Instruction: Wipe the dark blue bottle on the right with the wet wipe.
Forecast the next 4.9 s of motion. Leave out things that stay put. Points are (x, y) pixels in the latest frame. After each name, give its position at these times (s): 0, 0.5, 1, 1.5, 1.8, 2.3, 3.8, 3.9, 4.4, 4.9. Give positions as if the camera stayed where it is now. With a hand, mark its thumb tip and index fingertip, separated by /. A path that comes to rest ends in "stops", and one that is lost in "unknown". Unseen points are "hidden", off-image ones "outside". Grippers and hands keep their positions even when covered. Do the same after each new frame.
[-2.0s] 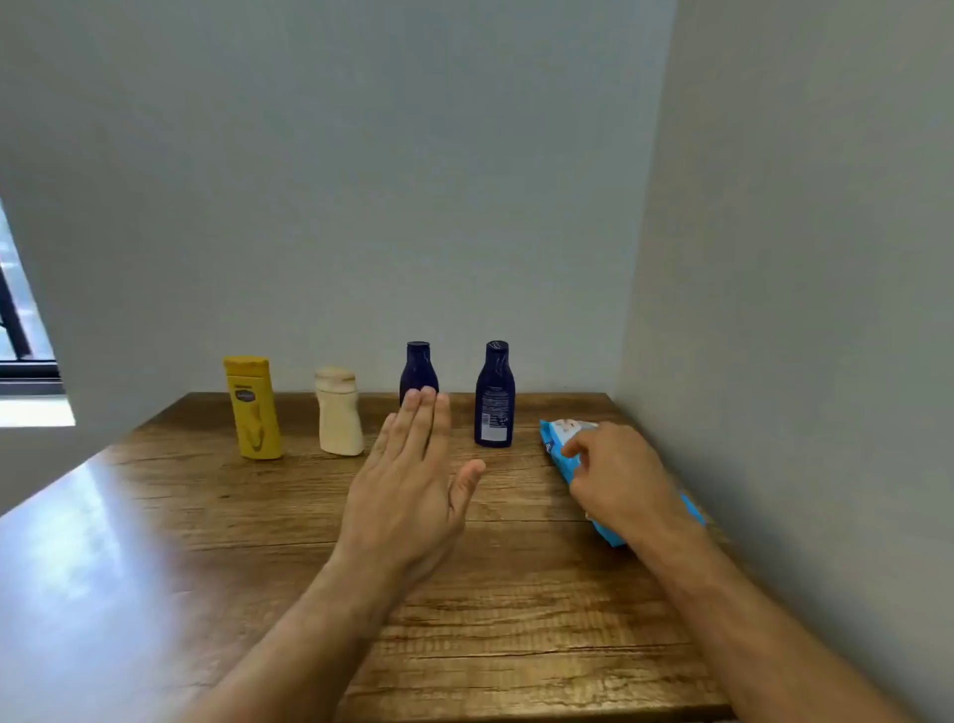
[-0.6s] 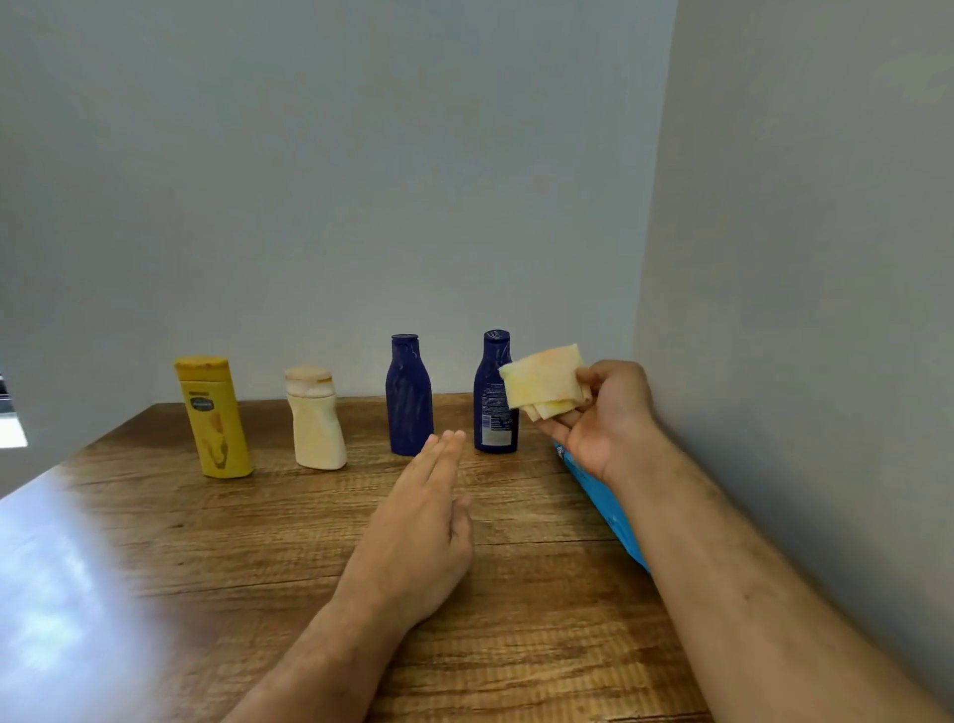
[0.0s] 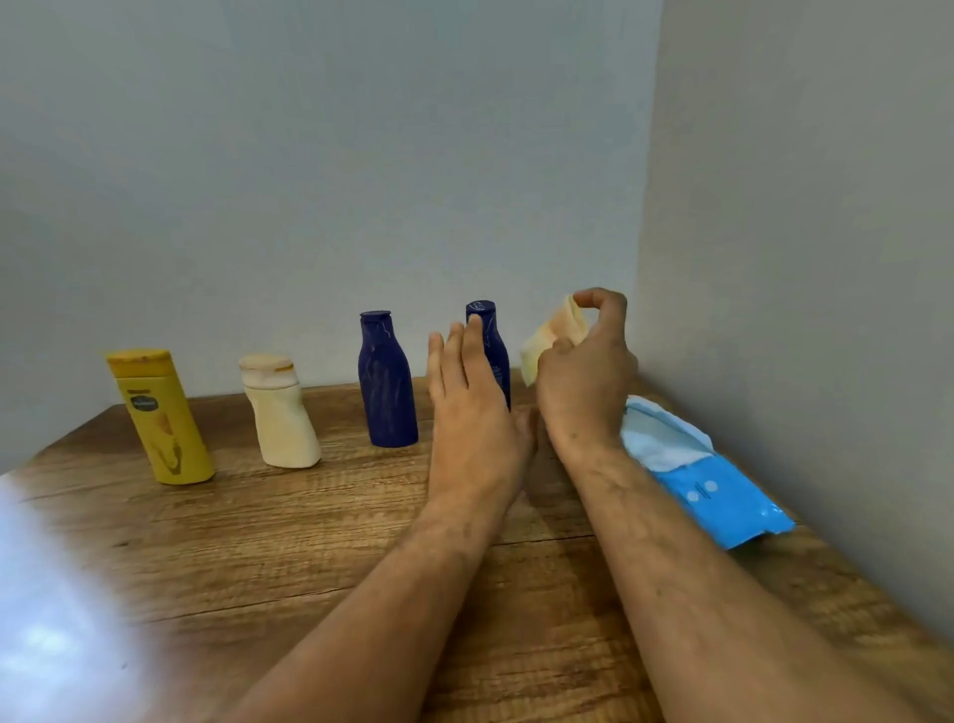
dark blue bottle with label: (492, 362) (497, 361) (409, 431) (368, 422) (356, 413) (352, 421) (374, 416) (360, 414) (346, 413) (358, 430)
pale yellowish wet wipe: (553, 337) (549, 356) (470, 369) (406, 396) (384, 355) (393, 372) (414, 341) (389, 373) (390, 359) (398, 353)
left hand: (530, 395)/(469, 311) (526, 393)/(460, 304) (458, 459)/(406, 383) (411, 463)/(387, 378) (335, 375)/(378, 355) (348, 384)/(377, 351) (368, 377)/(399, 349) (357, 377)/(391, 355) (349, 371)/(384, 356) (362, 392)/(392, 363)
right hand: (571, 340)/(585, 292) (564, 348)/(587, 314) (469, 356)/(466, 334) (405, 385)/(405, 366) (372, 398)/(373, 346) (388, 403)/(365, 368) (407, 364)/(395, 331) (390, 400)/(368, 370) (393, 382)/(379, 352) (404, 372)/(389, 339)

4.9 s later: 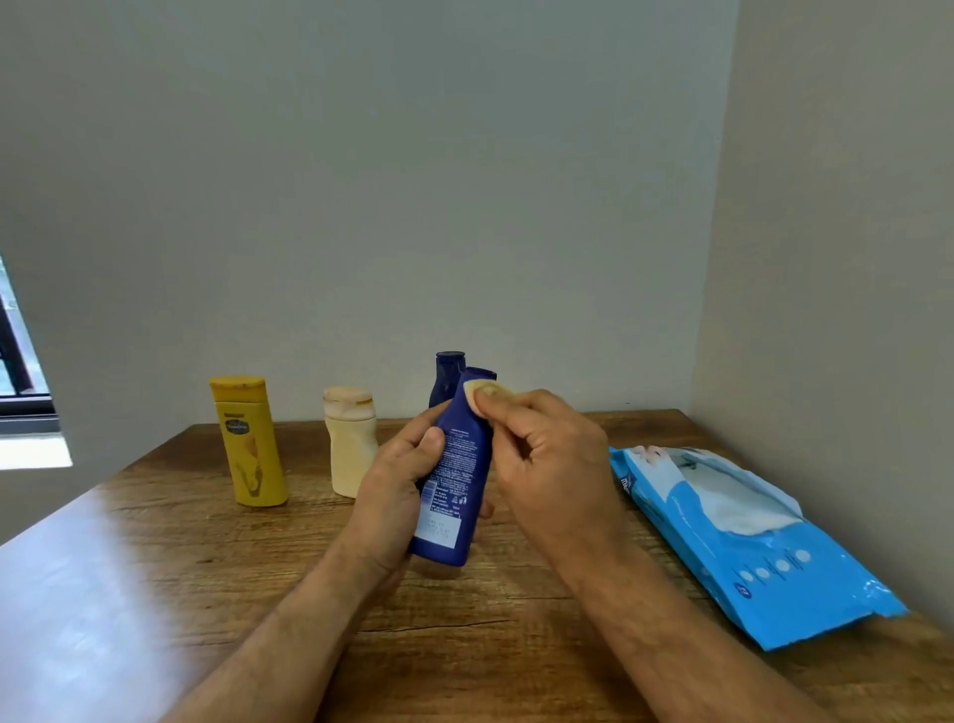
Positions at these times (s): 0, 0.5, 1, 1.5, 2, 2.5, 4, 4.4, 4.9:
dark blue bottle with label: (456, 470) (451, 463) (458, 442) (444, 449) (439, 439) (446, 457) (465, 460) (456, 475) (432, 451)
pale yellowish wet wipe: (481, 395) (470, 403) (473, 384) (452, 397) (437, 435) (471, 398) (499, 374) (454, 420) (431, 460)
left hand: (445, 430)/(472, 404) (506, 488)/(454, 394) (478, 460)/(456, 369) (479, 456)/(447, 378) (467, 462)/(424, 395) (476, 467)/(450, 410) (483, 466)/(481, 397) (447, 440)/(494, 446) (396, 413)/(455, 426)
right hand: (487, 414)/(474, 381) (484, 416)/(469, 383) (485, 399)/(479, 363) (454, 420)/(446, 386) (454, 448)/(429, 422) (475, 420)/(466, 387) (512, 400)/(493, 357) (463, 443)/(437, 416) (433, 484)/(405, 458)

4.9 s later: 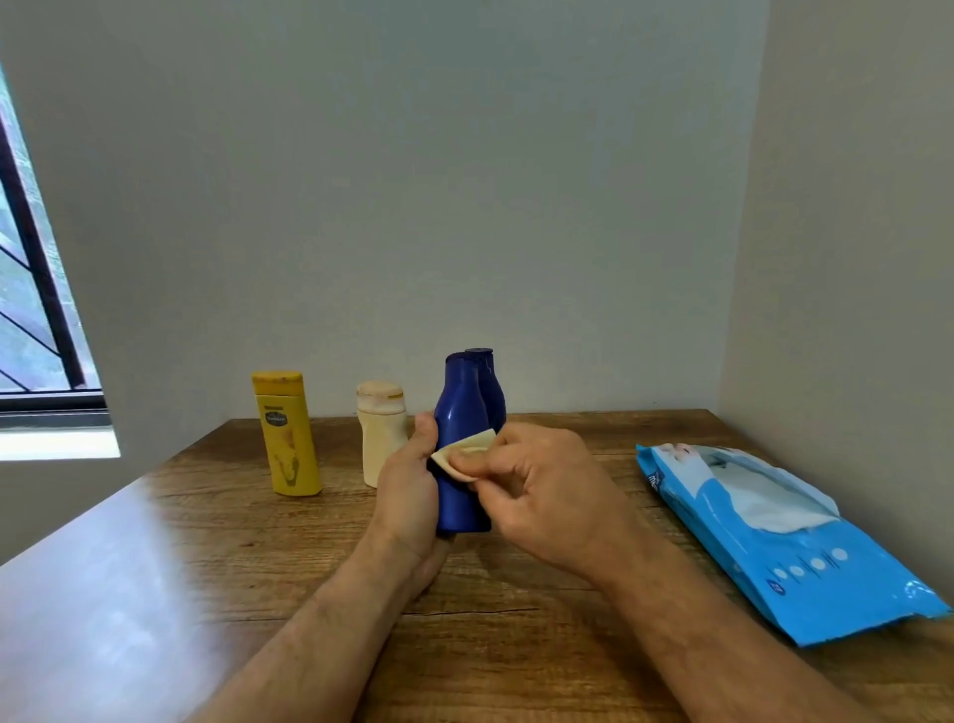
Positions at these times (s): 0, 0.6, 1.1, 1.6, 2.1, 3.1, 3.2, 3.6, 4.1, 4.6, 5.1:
dark blue bottle with label: (462, 443) (467, 455) (456, 448) (458, 442) (453, 437) (484, 451) (486, 454) (449, 445) (464, 466) (478, 441) (491, 436)
pale yellowish wet wipe: (462, 452) (458, 469) (453, 468) (459, 458) (471, 450) (499, 401) (498, 404) (453, 452) (460, 429) (492, 382) (537, 405)
left hand: (428, 406)/(484, 419) (390, 395)/(486, 397) (383, 406)/(471, 399) (417, 406)/(475, 420) (406, 404)/(460, 410) (444, 402)/(498, 420) (452, 400)/(507, 423) (434, 400)/(454, 395) (458, 427)/(488, 425) (505, 453)/(473, 378) (533, 463)/(488, 381)
right hand: (464, 474)/(437, 449) (461, 488)/(429, 468) (457, 491)/(416, 469) (469, 482)/(426, 457) (475, 471)/(443, 448) (517, 416)/(497, 397) (519, 420)/(497, 402) (460, 474)/(445, 453) (486, 452)/(450, 430) (504, 403)/(496, 356) (533, 376)/(523, 372)

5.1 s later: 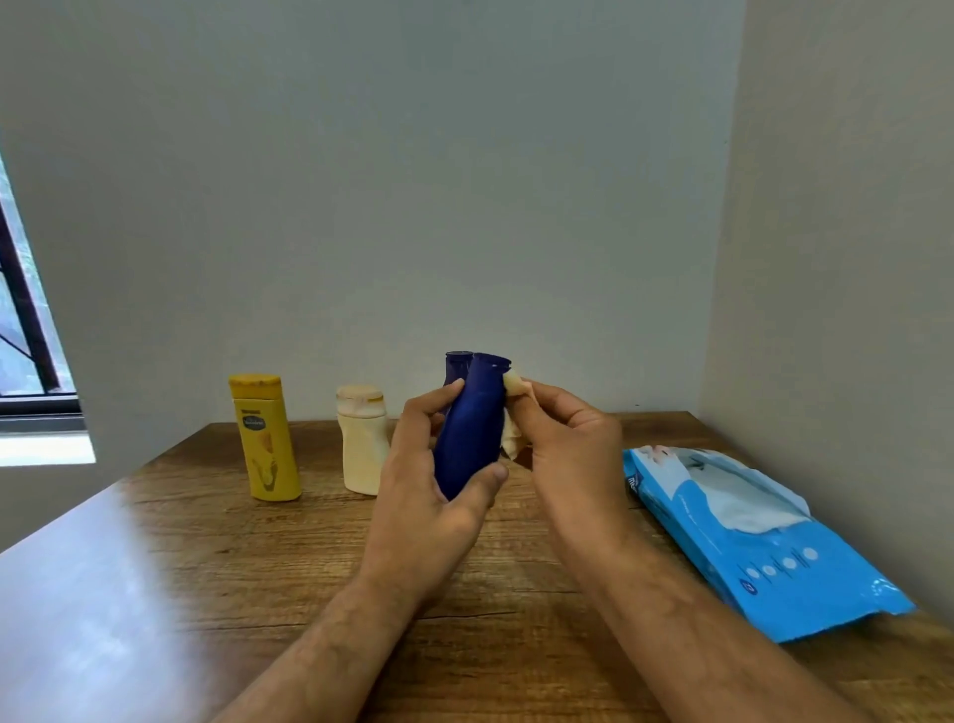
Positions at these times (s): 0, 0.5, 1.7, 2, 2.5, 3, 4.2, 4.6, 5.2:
dark blue bottle with label: (468, 440) (456, 450) (479, 445) (491, 480) (441, 432) (447, 427) (473, 453) (459, 442) (446, 451)
pale yellowish wet wipe: (514, 408) (467, 386) (510, 407) (544, 416) (502, 410) (466, 430) (493, 407) (507, 404) (493, 439)
left hand: (510, 466)/(465, 384) (502, 464)/(463, 382) (480, 475)/(493, 428) (481, 484)/(528, 479) (427, 408)/(452, 390) (440, 408)/(455, 371) (499, 472)/(465, 382) (472, 478)/(476, 421) (450, 484)/(453, 445)
right hand: (510, 379)/(500, 375) (470, 406)/(459, 386) (521, 391)/(486, 388) (536, 388)/(515, 388) (512, 397)/(502, 381) (471, 429)/(457, 418) (503, 440)/(467, 425) (508, 392)/(489, 368) (489, 412)/(474, 394)

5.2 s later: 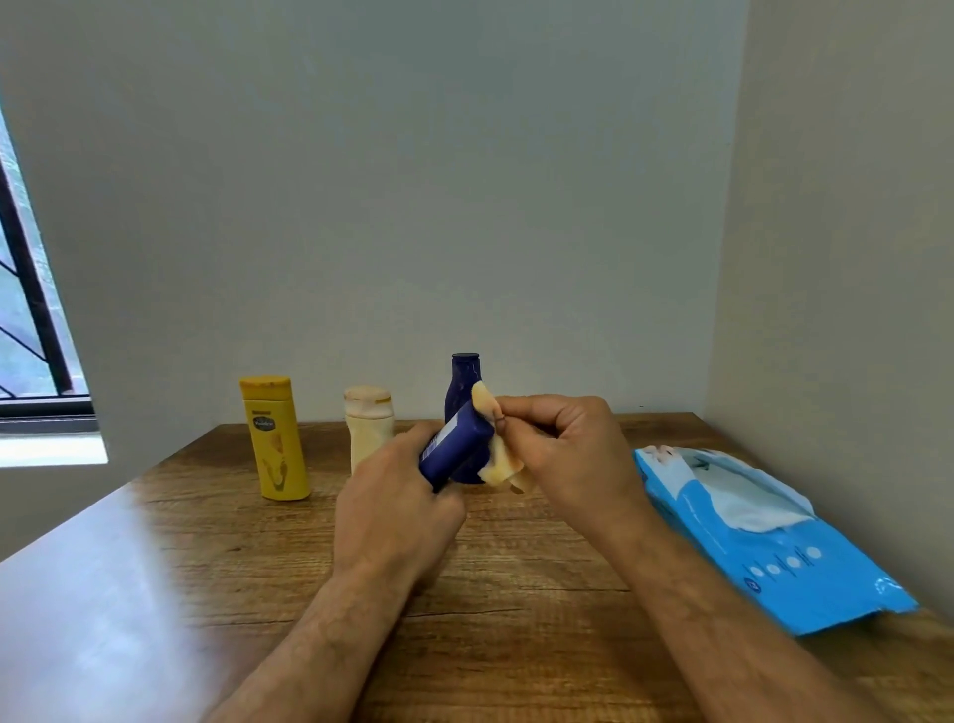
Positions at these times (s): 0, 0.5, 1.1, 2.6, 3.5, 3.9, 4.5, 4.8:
pale yellowish wet wipe: (498, 438) (493, 442) (491, 457) (488, 441) (505, 464) (500, 449) (512, 456) (511, 459)
left hand: (456, 483)/(459, 445) (445, 483)/(455, 438) (442, 488)/(452, 452) (470, 486)/(486, 434) (491, 490)/(496, 447) (477, 490)/(489, 443) (491, 486)/(496, 450) (486, 494)/(495, 449)
right hand: (494, 412)/(480, 395) (490, 413)/(476, 405) (482, 430)/(470, 419) (483, 421)/(464, 407) (492, 429)/(491, 436) (473, 436)/(473, 442) (494, 401)/(495, 421) (481, 417)/(490, 429)

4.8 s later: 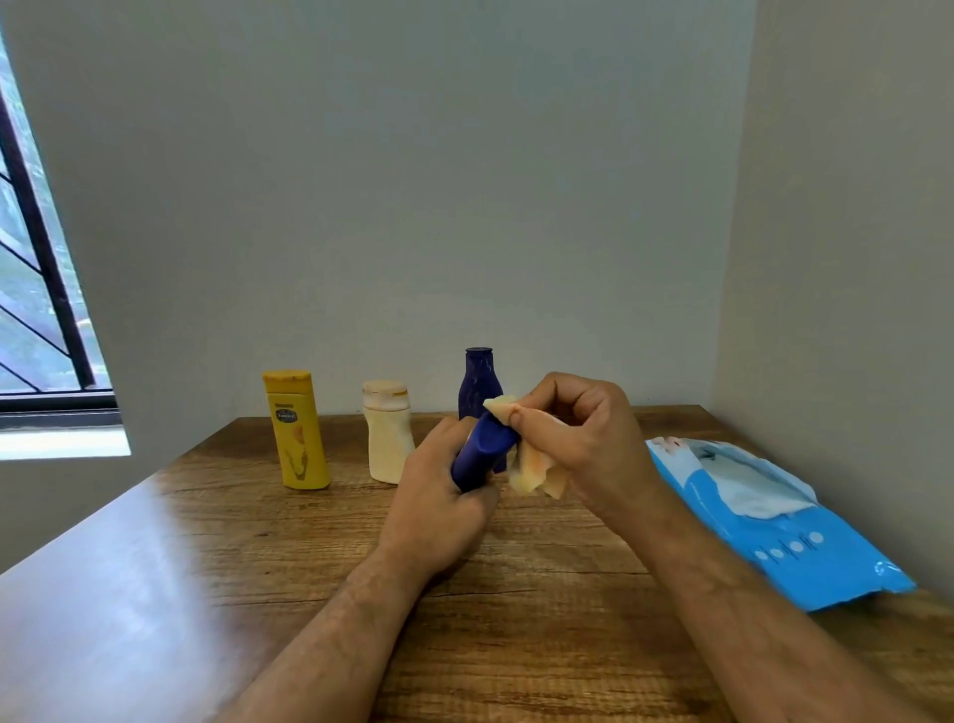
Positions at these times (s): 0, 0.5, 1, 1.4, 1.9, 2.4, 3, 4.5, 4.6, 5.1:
dark blue bottle with label: (480, 452) (472, 419) (505, 445) (500, 438) (474, 443) (460, 444) (469, 444) (468, 451) (476, 462) (482, 483)
pale yellowish wet wipe: (528, 449) (530, 424) (542, 412) (534, 409) (520, 427) (503, 443) (508, 435) (512, 412) (534, 395) (529, 417)
left hand: (502, 482)/(510, 439) (507, 450)/(447, 378) (478, 469)/(509, 404) (531, 470)/(500, 433) (500, 465)/(495, 423) (487, 467)/(490, 434) (493, 464)/(494, 431) (511, 445)/(457, 408) (518, 444)/(477, 409) (485, 457)/(516, 424)
right hand: (498, 409)/(507, 420) (529, 376)/(527, 389) (535, 380)/(532, 394) (525, 388)/(518, 396) (515, 406)/(502, 383) (494, 427)/(477, 406) (508, 415)/(482, 391) (522, 389)/(510, 365) (547, 370)/(541, 349) (532, 390)/(511, 381)

